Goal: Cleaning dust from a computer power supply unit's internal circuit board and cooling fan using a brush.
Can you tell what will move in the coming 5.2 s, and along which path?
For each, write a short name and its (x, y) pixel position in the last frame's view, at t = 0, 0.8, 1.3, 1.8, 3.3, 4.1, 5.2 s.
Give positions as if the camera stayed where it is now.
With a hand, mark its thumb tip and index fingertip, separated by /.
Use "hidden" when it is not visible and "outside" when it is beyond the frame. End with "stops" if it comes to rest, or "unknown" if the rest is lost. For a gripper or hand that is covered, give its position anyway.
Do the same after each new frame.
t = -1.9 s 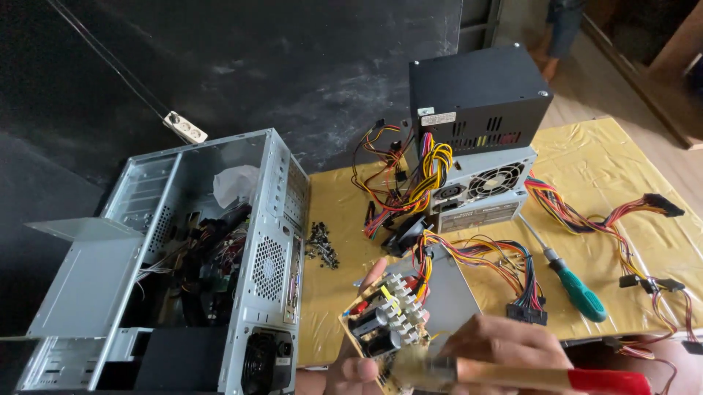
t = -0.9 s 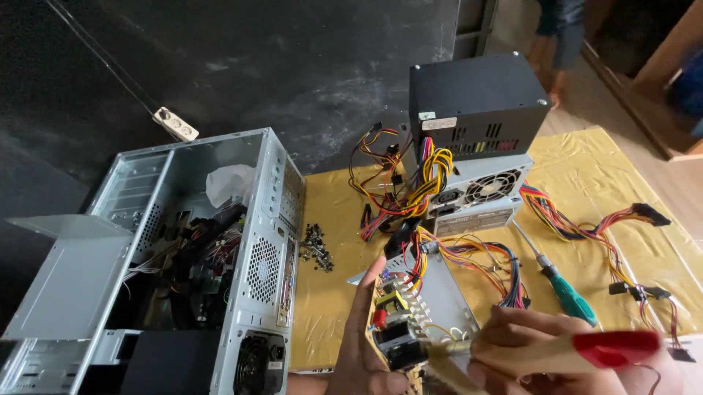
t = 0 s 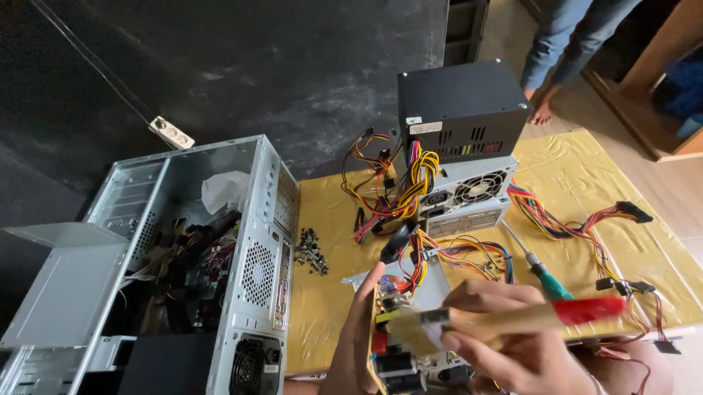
wooden paintbrush with red tip: (505, 321) (487, 333) (463, 360) (510, 316) (486, 354) (465, 374) (471, 306)
power supply circuit board with wires: (395, 346) (386, 345) (370, 345) (371, 346) (355, 344) (366, 343) (362, 350)
open grey metal power supply casing: (434, 302) (434, 302) (434, 302) (438, 319) (429, 296) stops
small black cooling fan: (399, 241) (399, 241) (399, 241) (397, 247) (395, 258) stops
left hand: (388, 366)/(380, 267) (374, 276)/(402, 283) (369, 270)/(393, 283) (376, 270)/(416, 286) (359, 266)/(392, 282) (363, 315)/(362, 267) (355, 281)/(373, 272)
right hand: (454, 329)/(453, 322) (447, 333)/(456, 319) (416, 347)/(426, 342) (439, 322)/(446, 304) (431, 342)/(426, 327) (423, 371)/(425, 357) (436, 325)/(429, 316)

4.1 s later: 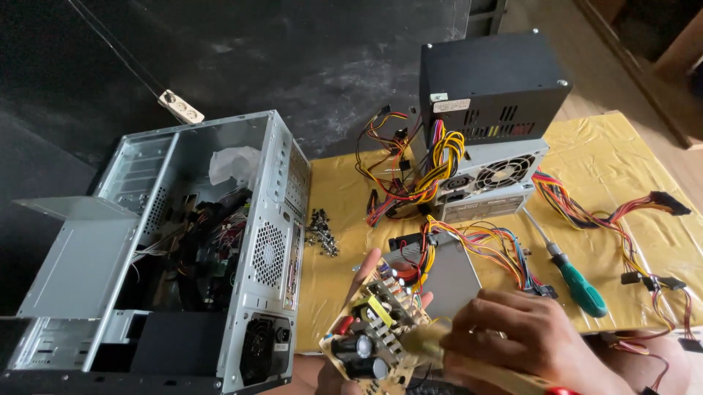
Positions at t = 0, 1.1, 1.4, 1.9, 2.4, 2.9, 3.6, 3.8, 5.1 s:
wooden paintbrush with red tip: (483, 371) (491, 300) (490, 303) (495, 312) (503, 308) (506, 281) (502, 305) (512, 321) (487, 325)
power supply circuit board with wires: (377, 331) (371, 335) (370, 337) (393, 343) (406, 350) (405, 349) (400, 344) (388, 341) (378, 332)
open grey metal power supply casing: (453, 292) (453, 292) (453, 292) (445, 316) (448, 334) (447, 338) (447, 338) (447, 331) (453, 303)
small black cooling fan: (406, 242) (406, 242) (406, 242) (417, 246) (417, 256) (411, 249) stops
left hand: (375, 303)/(374, 253) (365, 266)/(384, 258) (373, 264)/(403, 275) (403, 361)/(390, 274) (390, 374)/(400, 278) (386, 343)/(395, 279) (385, 297)/(405, 277) (386, 267)/(424, 287) (377, 255)/(409, 270)
right hand: (438, 365)/(440, 351) (453, 317)/(444, 307) (454, 330)/(439, 324) (453, 314)/(446, 306) (456, 323)/(442, 303) (458, 298)/(415, 289) (456, 311)/(461, 292) (450, 321)/(457, 325) (445, 333)/(437, 320)

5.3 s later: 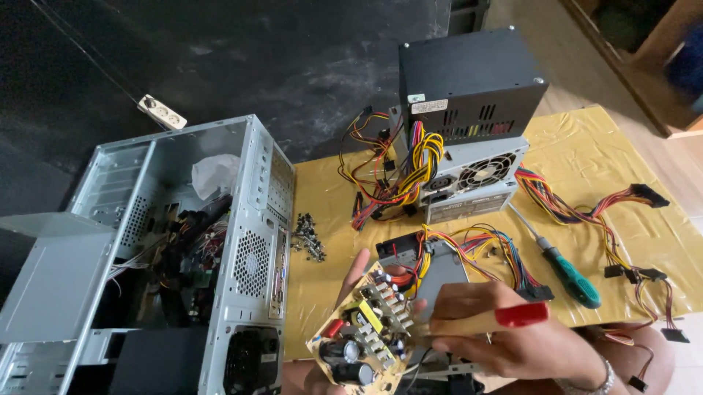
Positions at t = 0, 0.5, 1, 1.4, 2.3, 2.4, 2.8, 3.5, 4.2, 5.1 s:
wooden paintbrush with red tip: (475, 324) (469, 308) (481, 313) (452, 389) outside (458, 390) (453, 390) (445, 390) (602, 363) (637, 270)
power supply circuit board with wires: (366, 331) (361, 336) (362, 337) (366, 333) (367, 342) (365, 345) (365, 344) (378, 333) (387, 316) (371, 295)
left hand: (354, 295)/(375, 259) (334, 382)/(358, 257) (334, 384)/(362, 254) (336, 379)/(365, 258) outside/(362, 266) outside/(362, 266) outside/(361, 265) (373, 333)/(367, 263) (402, 322)/(377, 257) (361, 245)/(368, 247)
right hand: (433, 340)/(434, 332) (438, 322)/(432, 314) (444, 332)/(439, 327) (451, 386)/(431, 369) outside/(408, 390) outside/(416, 375) outside outside/(437, 382) (514, 325)/(520, 309) (650, 270)/(644, 233)

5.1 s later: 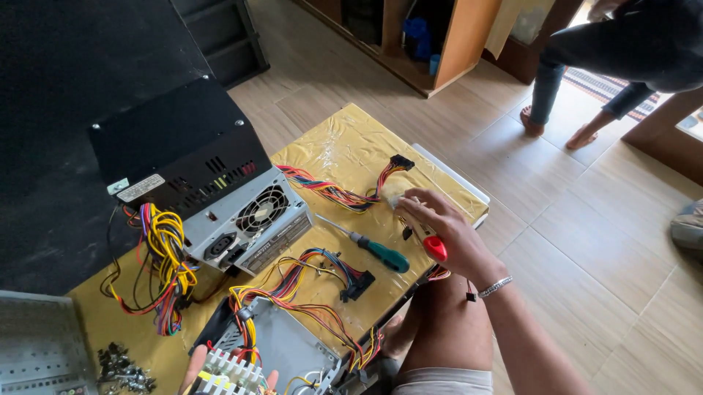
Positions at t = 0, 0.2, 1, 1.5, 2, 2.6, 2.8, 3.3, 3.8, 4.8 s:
power supply circuit board with wires: (231, 380) (228, 384) outside outside outside outside outside outside outside outside
open grey metal power supply casing: (286, 353) (286, 353) (286, 353) (286, 353) (286, 353) (286, 353) outside outside outside outside
left hand: (189, 339)/(208, 329) (188, 338)/(214, 333) outside/(188, 369) outside/(205, 376) outside/(203, 385) outside/(218, 382) outside/(228, 378) outside outside outside
right hand: (425, 223)/(407, 198) (434, 221)/(408, 193) (373, 339)/(365, 310) outside (268, 347)/(230, 333) (307, 383)/(297, 368) outside/(313, 392) outside outside/(316, 390) (338, 389)/(324, 365)

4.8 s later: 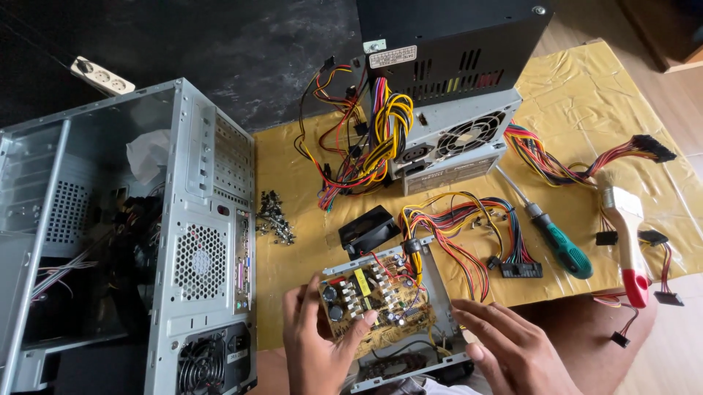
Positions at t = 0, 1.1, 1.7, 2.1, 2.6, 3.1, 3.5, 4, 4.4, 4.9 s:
power supply circuit board with wires: (373, 301) (389, 295) (386, 291) (382, 295) (388, 294) (386, 292) (383, 286) stops
open grey metal power supply casing: (395, 318) (400, 316) (394, 310) (391, 309) (393, 310) (388, 305) stops
left hand: (371, 313)/(323, 275) (380, 300)/(338, 274) (378, 307)/(333, 271) (376, 306)/(331, 272) (378, 304)/(335, 272) (369, 305)/(333, 270) (367, 357)/(343, 301) (482, 382)/(476, 282) (458, 325)/(458, 293) (462, 320)/(460, 286)
right hand: (469, 351)/(454, 317) (452, 363)/(451, 297) (448, 360)/(443, 311) (455, 377)/(460, 324) (445, 376)/(457, 325) (548, 288)/(549, 283) (530, 257)/(533, 249) (494, 229)/(492, 223) (499, 222)/(492, 217) (499, 224)/(495, 220)

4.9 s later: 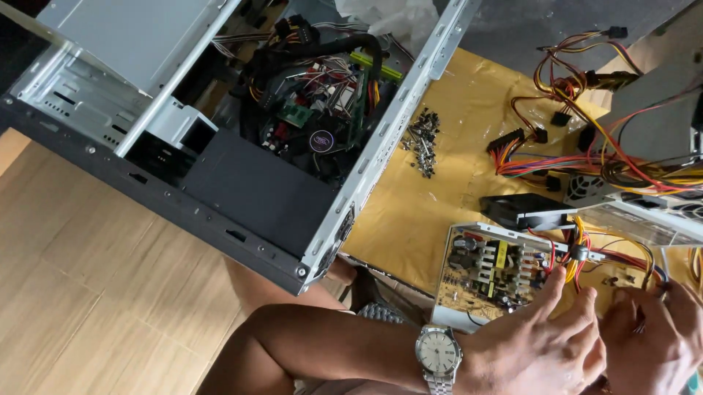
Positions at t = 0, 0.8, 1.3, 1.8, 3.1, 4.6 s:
wooden paintbrush with red tip: outside outside outside outside outside (551, 324)
power supply circuit board with wires: (498, 274) (498, 274) (498, 274) (498, 274) (511, 290) (507, 273)
open grey metal power supply casing: (491, 291) (491, 291) (491, 291) (491, 291) (520, 314) (522, 288)
left hand: (588, 360)/(601, 330) (591, 360)/(597, 331) (584, 356)/(593, 333) outside/(626, 350) (489, 304)/(499, 259) (491, 289)/(478, 233)
right hand: (629, 294)/(626, 288) (658, 310)/(654, 314) (666, 316)/(664, 316) (632, 298)/(629, 299) outside (517, 302)/(521, 302)

